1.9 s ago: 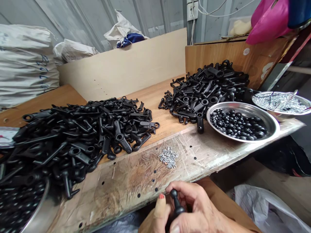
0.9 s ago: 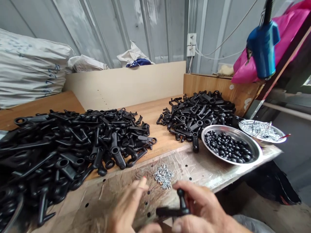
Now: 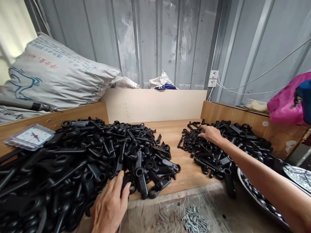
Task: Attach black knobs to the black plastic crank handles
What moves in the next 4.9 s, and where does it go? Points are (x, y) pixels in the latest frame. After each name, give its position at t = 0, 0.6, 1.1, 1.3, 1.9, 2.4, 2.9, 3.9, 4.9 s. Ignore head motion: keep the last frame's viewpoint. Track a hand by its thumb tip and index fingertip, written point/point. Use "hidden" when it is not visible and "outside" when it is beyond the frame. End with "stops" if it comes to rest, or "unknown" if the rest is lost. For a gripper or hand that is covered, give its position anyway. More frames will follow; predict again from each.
black plastic crank handle: (125, 181) (126, 194) outside outside outside outside outside outside outside
small black ball knob: hidden hidden hidden (277, 224) outside outside outside outside outside
left hand: (127, 184)/(124, 174) (122, 188)/(119, 185) outside outside outside outside outside outside outside
right hand: (200, 134)/(202, 132) (286, 210)/(278, 208) (273, 199)/(261, 193) (282, 232)/(262, 220) outside outside outside outside outside

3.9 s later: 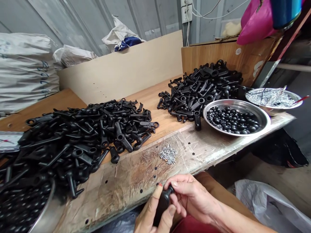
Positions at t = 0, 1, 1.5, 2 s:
black plastic crank handle: (163, 205) (172, 204) (177, 210) (168, 194)
small black ball knob: (172, 187) (175, 187) (177, 195) (171, 178)
left hand: (166, 204)/(159, 188) (175, 204)/(169, 186) unknown
right hand: (171, 182)/(163, 189) (173, 193)/(170, 197) (169, 225)/(174, 206) (167, 202)/(165, 180)

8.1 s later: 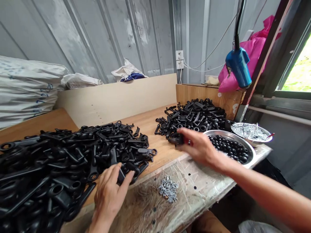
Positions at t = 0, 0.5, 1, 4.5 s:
black plastic crank handle: (120, 175) (111, 177) (101, 206) outside
left hand: (129, 174)/(121, 166) (115, 177)/(111, 167) (108, 196)/(112, 189) outside/(182, 214)
right hand: (176, 146)/(175, 135) (218, 145)/(214, 145) (224, 156)/(222, 160) (193, 216)/(188, 226)

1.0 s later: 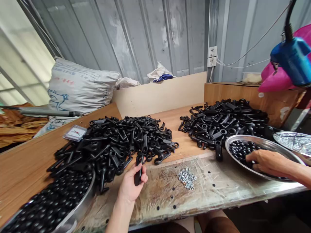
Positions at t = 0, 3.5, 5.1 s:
black plastic crank handle: (138, 170) (200, 218) (200, 205)
small black ball knob: hidden (209, 205) (204, 190)
left hand: (143, 165)/(145, 161) (203, 222)/(197, 198) unknown
right hand: (256, 164)/(252, 168) (207, 200)/(202, 208) (195, 212)/(201, 196)

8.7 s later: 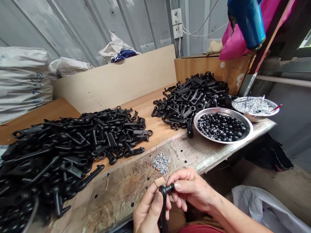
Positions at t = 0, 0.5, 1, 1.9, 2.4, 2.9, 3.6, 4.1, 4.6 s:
black plastic crank handle: (163, 206) (167, 201) (173, 207) (171, 214) (175, 222) (162, 183) (176, 93) hidden hidden
small black ball knob: (173, 186) (174, 187) (177, 189) (174, 193) (176, 203) (167, 168) hidden hidden hidden
black plastic crank handle: hidden hidden hidden hidden hidden hidden (107, 163) (111, 160) (119, 177)
left hand: (160, 193)/(162, 180) (168, 201)/(163, 182) (176, 204)/(162, 183) (168, 226)/(150, 204) (171, 228)/(157, 203) (143, 179)/(135, 155) (108, 165)/(110, 160) (113, 161)/(115, 160) (122, 169)/(127, 166)
right hand: (174, 186)/(167, 188) (174, 186)/(167, 188) (176, 188)/(170, 190) outside/(172, 203) outside/(180, 213) (161, 188)/(163, 168) (176, 97)/(176, 94) (217, 130)/(212, 131) (207, 127)/(202, 128)

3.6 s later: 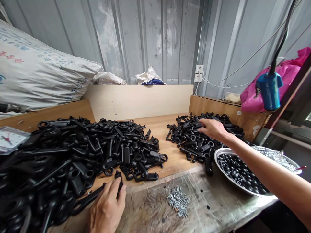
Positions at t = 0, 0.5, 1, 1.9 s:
black plastic crank handle: (118, 182) (122, 180) (143, 207) outside
left hand: (121, 185)/(120, 179) (125, 182)/(125, 181) (152, 197)/(149, 194) outside/(188, 227)
right hand: (200, 130)/(200, 127) (241, 175)/(234, 174) (235, 169)/(227, 168) outside/(198, 231)

